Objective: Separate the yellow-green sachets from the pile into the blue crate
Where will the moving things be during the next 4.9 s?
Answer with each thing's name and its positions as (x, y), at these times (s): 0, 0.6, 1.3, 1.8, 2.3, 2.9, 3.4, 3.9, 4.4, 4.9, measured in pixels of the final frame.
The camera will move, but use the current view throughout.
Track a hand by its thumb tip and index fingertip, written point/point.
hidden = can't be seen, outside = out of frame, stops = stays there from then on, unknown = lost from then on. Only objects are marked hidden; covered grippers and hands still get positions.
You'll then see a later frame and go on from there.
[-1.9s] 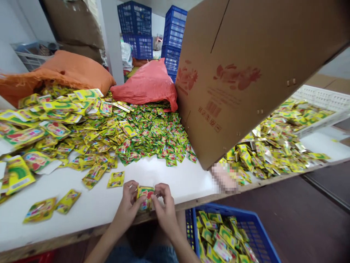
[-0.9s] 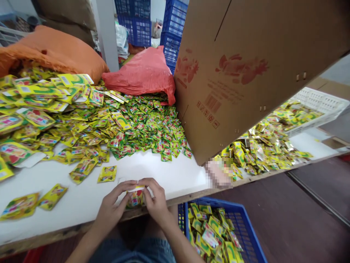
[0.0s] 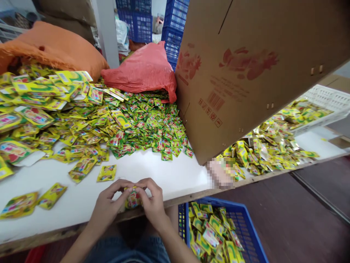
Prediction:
small yellow-green carton: (133, 197) (147, 199) hidden hidden hidden hidden hidden hidden hidden hidden
small yellow-green carton: (13, 151) (13, 151) (13, 151) (13, 151) hidden hidden (14, 182) (57, 179) (107, 188) (107, 187)
yellow sachet: (107, 173) (107, 173) (116, 170) (123, 170) (125, 171) (125, 171) (125, 171) (131, 166) (166, 153) (167, 158)
yellow sachet: (82, 169) (82, 169) (104, 177) (114, 186) (88, 194) stops
left hand: (131, 190)/(133, 189) (134, 198)/(135, 181) (108, 183)/(101, 169) (108, 188)/(108, 174) (72, 172)/(71, 161) (64, 170)/(53, 158) (4, 188)/(27, 169) (75, 182)/(77, 170) (115, 191)/(117, 181) (116, 190)/(117, 182)
right hand: (139, 189)/(135, 188) (157, 194)/(150, 191) (152, 179)/(148, 175) (127, 174)/(130, 159) (147, 169)/(146, 168) (142, 171)/(142, 170) (139, 169)/(136, 169) (129, 166)/(133, 166) (165, 152)/(166, 150) (167, 155)/(169, 160)

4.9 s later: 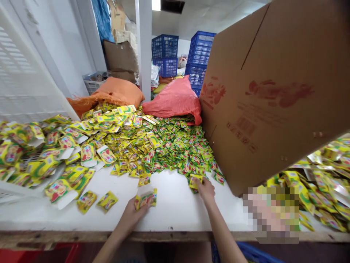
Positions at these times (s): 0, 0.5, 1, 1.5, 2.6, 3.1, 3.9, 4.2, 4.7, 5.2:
small yellow-green carton: (145, 198) (151, 200) (155, 202) (156, 205) (151, 211) (153, 214) (152, 213) (152, 213) (183, 217) hidden
small yellow-green carton: (58, 190) (58, 190) (58, 190) (58, 190) (58, 190) (58, 190) (58, 190) (58, 190) (58, 190) (78, 184)
yellow sachet: (196, 180) (190, 205) (169, 199) (170, 183) hidden hidden hidden hidden hidden hidden
left hand: (151, 203)/(150, 196) (159, 207)/(159, 207) (164, 204)/(166, 197) (167, 213)/(166, 207) (163, 210)/(162, 200) (157, 208)/(158, 199) (155, 203)/(158, 203) (156, 200)/(159, 201) (134, 199)/(136, 186) (88, 191)/(85, 179)
right hand: (196, 177)/(198, 183) (194, 204)/(191, 194) (169, 194)/(170, 185) (168, 187)/(168, 185) (161, 202)/(162, 192) (163, 204)/(159, 203) (161, 204)/(159, 203) (162, 201)/(161, 202) (180, 212)/(178, 206) unknown

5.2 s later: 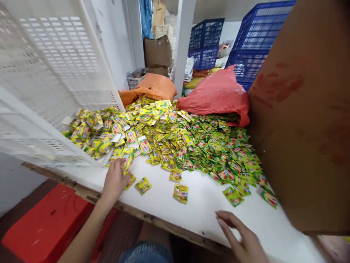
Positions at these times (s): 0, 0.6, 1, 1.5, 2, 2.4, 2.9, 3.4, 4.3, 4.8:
small yellow-green carton: (125, 164) (168, 198) (167, 193) (172, 194) (193, 204) (194, 206) (193, 205) (193, 206) (190, 212) (188, 212)
yellow sachet: (181, 194) (181, 194) (184, 190) (236, 192) (209, 198) (203, 196) (198, 198) (202, 196) hidden hidden
green sachet: (233, 196) (233, 196) (233, 196) (240, 195) (211, 196) (203, 196) (199, 197) (204, 195) hidden hidden
left hand: (131, 172)/(129, 161) (174, 192)/(174, 186) (174, 190)/(173, 186) (180, 194)/(179, 190) (202, 209)/(202, 200) (203, 216)/(201, 213) (202, 218)/(200, 213) (202, 217)/(200, 214) (200, 213)/(201, 207) (188, 204)/(184, 192)

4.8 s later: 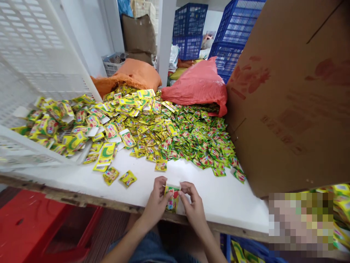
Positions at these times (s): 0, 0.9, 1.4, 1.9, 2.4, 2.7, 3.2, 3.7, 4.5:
small yellow-green carton: (172, 198) (171, 196) (189, 205) hidden hidden hidden hidden hidden hidden
small yellow-green carton: (102, 164) (102, 164) (102, 164) (118, 154) (155, 164) (174, 186) (168, 183) (159, 180) (152, 178)
small yellow-green carton: (107, 152) (107, 152) (107, 152) (122, 147) (168, 167) (173, 165) (174, 164) (184, 182) (184, 182)
yellow sachet: (161, 166) (161, 166) (161, 166) (161, 166) (161, 166) (161, 166) (161, 166) (164, 166) (169, 166)
yellow sachet: (111, 175) (111, 175) (111, 175) (117, 182) (125, 189) stops
green sachet: hidden hidden hidden hidden hidden hidden (203, 161) (188, 165) (172, 165)
left hand: (172, 192)/(169, 181) (173, 185)/(175, 184) (168, 187)/(170, 177) (124, 156)/(121, 146) (163, 174)/(148, 152) (175, 197)/(174, 173) (172, 186)/(171, 180) (164, 181)/(164, 176) (157, 174)/(158, 170)
right hand: (182, 192)/(181, 187) (178, 186)/(175, 184) (197, 199)/(193, 196) (205, 209)/(203, 202) (171, 184)/(168, 177) (185, 181)/(186, 172) (200, 162)/(204, 157) (188, 163)/(187, 164) (168, 165)/(169, 161)

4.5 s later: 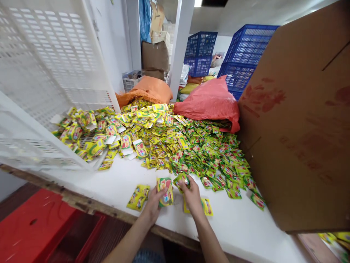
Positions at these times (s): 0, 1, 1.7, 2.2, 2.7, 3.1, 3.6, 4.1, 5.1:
small yellow-green carton: (165, 192) (175, 205) (176, 206) (177, 207) (177, 213) (176, 214) (176, 217) hidden hidden
small yellow-green carton: (201, 207) (201, 207) (201, 207) (201, 207) (201, 207) (201, 207) (201, 207) (201, 207) (166, 195)
yellow sachet: (180, 180) (184, 194) (180, 193) hidden hidden hidden hidden hidden hidden
yellow sachet: (136, 200) (136, 200) (136, 200) (136, 200) (136, 200) (136, 200) (136, 200) (151, 196) (173, 210)
yellow sachet: (143, 192) (143, 192) (143, 192) (143, 192) (143, 192) (143, 192) (143, 192) (156, 198) (180, 204)
green sachet: (184, 180) (185, 191) (183, 190) hidden hidden hidden hidden hidden hidden
left hand: (169, 188)/(169, 183) (183, 210)/(180, 204) (183, 209)/(182, 203) (185, 211)/(182, 199) (179, 209)/(178, 208) (177, 206)/(181, 205) (178, 208)/(182, 205) (160, 209)/(158, 186) (170, 200)/(168, 195)
right hand: (180, 180)/(181, 175) (185, 195)/(182, 194) (186, 194)/(185, 189) (182, 201)/(182, 211) (184, 206)/(179, 205) (182, 207)/(179, 204) (181, 209)/(178, 205) unknown

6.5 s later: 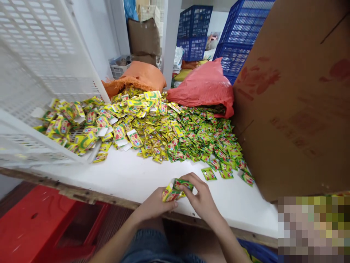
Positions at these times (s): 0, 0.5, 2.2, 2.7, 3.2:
small yellow-green carton: (171, 193) (173, 193) (181, 195) (182, 195) (177, 194)
pink phone: (301, 226) (301, 226) hidden (303, 217) (294, 218)
left hand: (178, 205)/(176, 202) (183, 204)/(181, 202) (179, 188)/(172, 175) (179, 188)/(174, 177) (177, 189)/(172, 175)
right hand: (183, 186)/(179, 183) (182, 184)/(182, 176) unknown

